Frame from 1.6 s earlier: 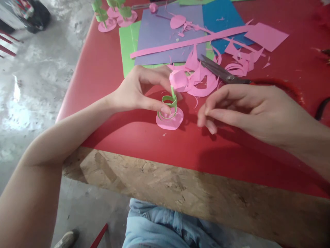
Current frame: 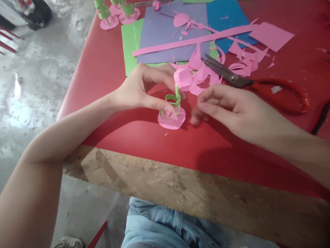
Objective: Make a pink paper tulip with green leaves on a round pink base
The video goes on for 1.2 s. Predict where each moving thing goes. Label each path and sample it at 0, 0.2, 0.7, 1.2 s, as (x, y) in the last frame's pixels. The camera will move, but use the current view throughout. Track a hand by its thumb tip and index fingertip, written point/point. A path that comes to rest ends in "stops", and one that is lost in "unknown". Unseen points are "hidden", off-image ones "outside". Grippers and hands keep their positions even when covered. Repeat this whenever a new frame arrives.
right hand: (197, 104)/(197, 109) (191, 120)/(195, 115) (201, 100)/(202, 106) unknown

